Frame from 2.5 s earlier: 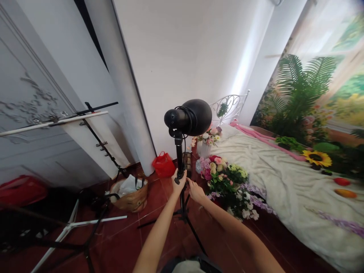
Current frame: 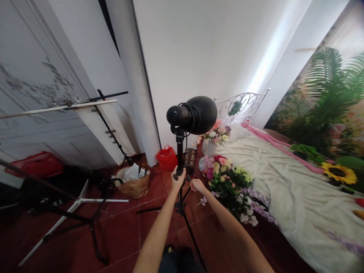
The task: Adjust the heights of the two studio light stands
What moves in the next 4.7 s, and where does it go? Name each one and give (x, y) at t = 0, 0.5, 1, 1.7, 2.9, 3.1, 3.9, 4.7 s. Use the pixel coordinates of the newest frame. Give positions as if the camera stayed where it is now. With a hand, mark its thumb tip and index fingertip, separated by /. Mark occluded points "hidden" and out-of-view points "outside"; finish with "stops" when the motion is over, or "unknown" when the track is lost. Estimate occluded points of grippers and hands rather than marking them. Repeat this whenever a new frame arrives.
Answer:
black light stand with round reflector lamp: (180, 161) (182, 172) stops
left hand: (185, 169)/(184, 169) (185, 208)/(185, 206) outside unknown

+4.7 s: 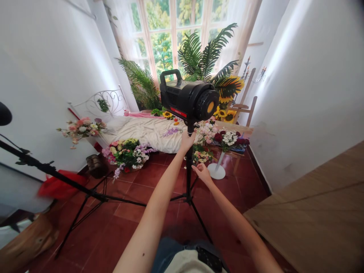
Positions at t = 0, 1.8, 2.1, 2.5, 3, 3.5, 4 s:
black light stand with red-labelled ZHEYU LED light: (189, 146) (193, 129) (192, 127) (192, 127) stops
left hand: (196, 130)/(193, 138) (190, 164)/(190, 155) (190, 154)/(190, 152) stops
right hand: (194, 167)/(198, 168) (181, 126)/(184, 125) (179, 122)/(183, 122) (179, 123)/(184, 123) (193, 165)/(194, 167) (193, 163)/(193, 167) (194, 161)/(192, 167)

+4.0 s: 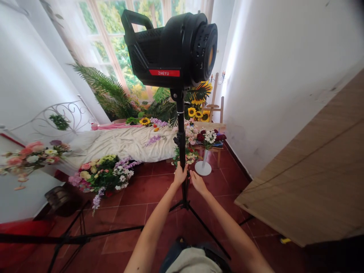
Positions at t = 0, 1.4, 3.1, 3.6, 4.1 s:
right hand: (191, 172)/(190, 178) (190, 175)/(193, 176) outside/(94, 272) outside outside

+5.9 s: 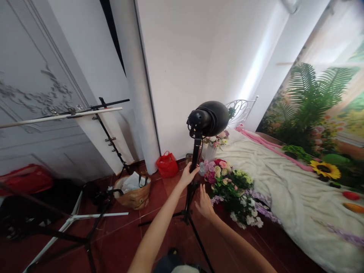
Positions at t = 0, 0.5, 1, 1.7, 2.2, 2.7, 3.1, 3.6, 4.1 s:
black light stand with round reflector lamp: (195, 161) (194, 163) (197, 151) (197, 151) (196, 153) (195, 155) stops
left hand: (197, 168)/(197, 166) (195, 184)/(194, 178) (197, 179)/(195, 176) (195, 180)/(195, 178) (197, 179)/(196, 179) unknown
right hand: (197, 199)/(201, 185) (186, 181)/(190, 173) (188, 165)/(192, 159) (187, 165)/(193, 158) (187, 167)/(193, 159) (191, 170)/(193, 164) (201, 182)/(197, 178) (201, 178)/(199, 181) (201, 178)/(200, 182)

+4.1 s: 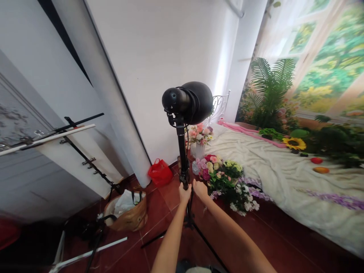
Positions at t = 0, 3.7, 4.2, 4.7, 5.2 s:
right hand: (195, 182)/(195, 186) outside unknown

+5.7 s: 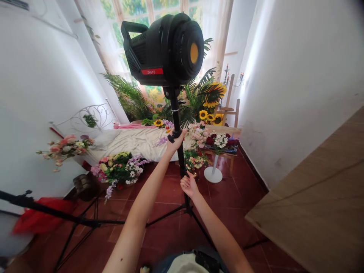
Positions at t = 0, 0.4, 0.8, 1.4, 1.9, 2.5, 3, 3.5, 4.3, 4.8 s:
black light stand with red-labelled ZHEYU LED light: (178, 138) (178, 139) (180, 154) (180, 158) stops
left hand: (187, 131)/(184, 135) (187, 135)/(183, 137) (187, 153)/(185, 154) (187, 155)/(185, 159) (187, 156)/(185, 159) (186, 157)/(185, 159) (186, 157)/(184, 160) (186, 157)/(184, 159) (154, 215)/(156, 217) outside
right hand: (188, 172)/(191, 181) (188, 177)/(191, 179) (190, 178)/(192, 179) (186, 176)/(190, 175) (188, 172)/(188, 176) (189, 174)/(189, 176) (184, 176)/(190, 179) (187, 172)/(185, 178) (179, 190)/(180, 190) (110, 208)/(113, 208)

